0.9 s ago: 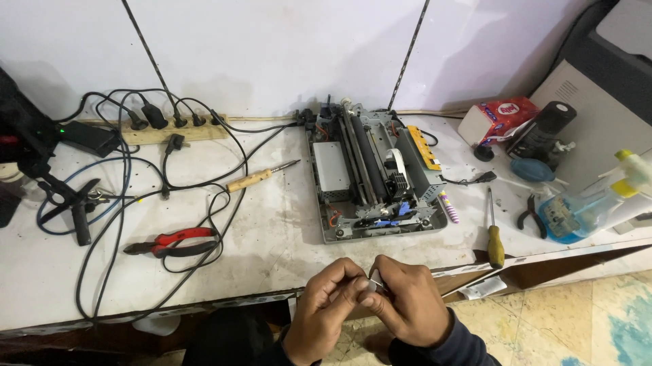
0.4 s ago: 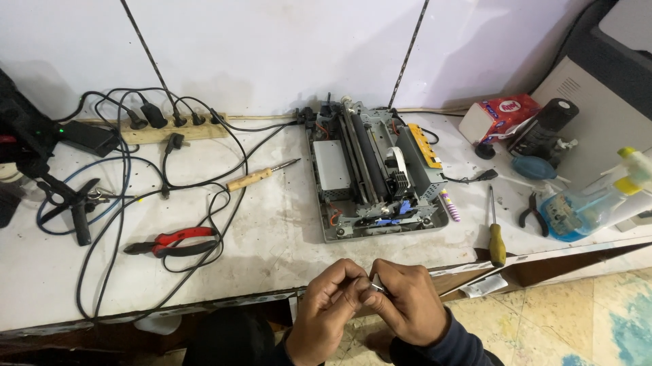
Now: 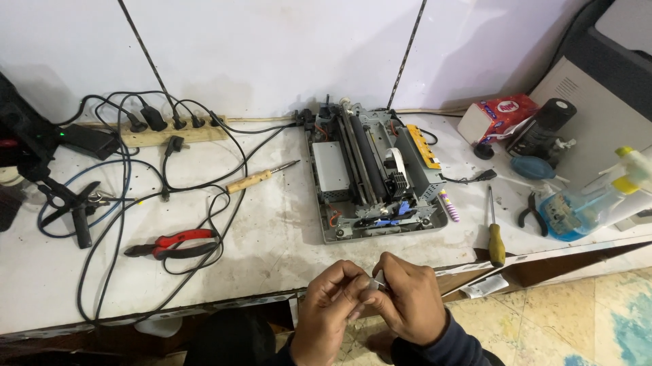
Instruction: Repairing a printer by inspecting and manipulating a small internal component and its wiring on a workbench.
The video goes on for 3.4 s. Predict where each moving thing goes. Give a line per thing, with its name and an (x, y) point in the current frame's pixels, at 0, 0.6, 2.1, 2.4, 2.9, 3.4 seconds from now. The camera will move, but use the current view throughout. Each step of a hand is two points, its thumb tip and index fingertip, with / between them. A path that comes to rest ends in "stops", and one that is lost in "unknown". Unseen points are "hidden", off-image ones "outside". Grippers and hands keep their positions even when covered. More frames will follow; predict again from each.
red-handled utility knife: (382, 278) (391, 278) (373, 281) (375, 282) (402, 288) (399, 300)
right hand: (365, 295)/(386, 288) (368, 291)/(381, 280) (361, 299)/(380, 291) (363, 298)/(384, 291) (373, 284)/(377, 281) (381, 274)/(378, 277)

